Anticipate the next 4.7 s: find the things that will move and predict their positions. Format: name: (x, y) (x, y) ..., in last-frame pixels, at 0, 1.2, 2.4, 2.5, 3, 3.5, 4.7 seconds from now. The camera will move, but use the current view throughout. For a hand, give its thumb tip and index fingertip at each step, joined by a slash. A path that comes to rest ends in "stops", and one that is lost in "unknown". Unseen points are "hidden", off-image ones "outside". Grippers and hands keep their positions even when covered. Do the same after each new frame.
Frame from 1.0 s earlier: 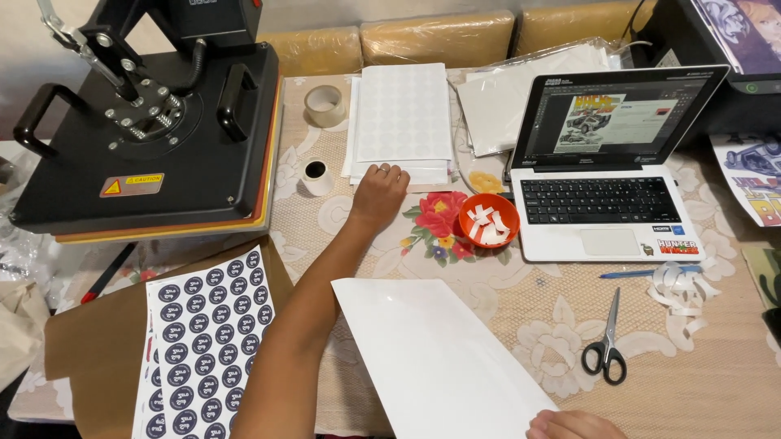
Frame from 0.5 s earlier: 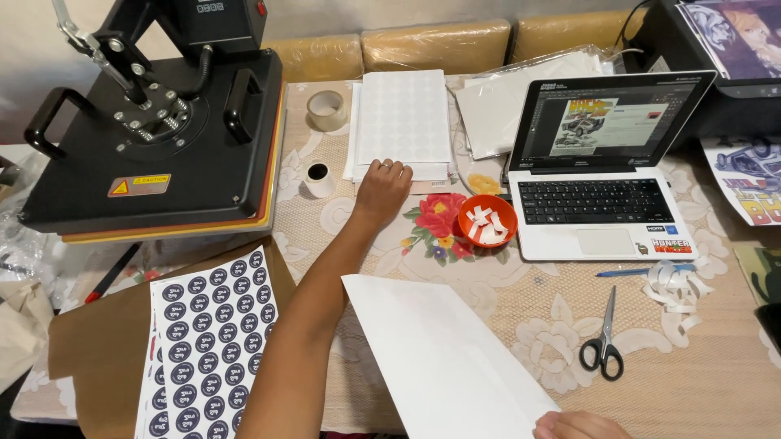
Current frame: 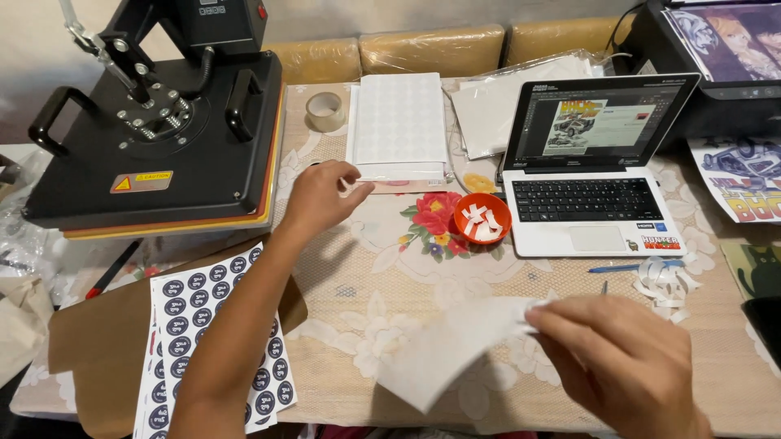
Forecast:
glossy blank white sheet: (449, 344) (440, 267) (373, 266) (384, 278) (397, 330) (390, 325) (400, 322)
left hand: (372, 188)/(359, 186) (298, 307)/(307, 289) (326, 286)/(368, 256) (328, 303)/(374, 274) (341, 347)/(344, 326) (341, 335)/(323, 310) (208, 377)/(161, 379)
right hand: (533, 334)/(526, 320) (494, 278)/(496, 270) (403, 369)/(396, 357) (415, 367)/(406, 353) (429, 416)/(419, 404) (437, 422)/(424, 415) (449, 248)/(443, 248)

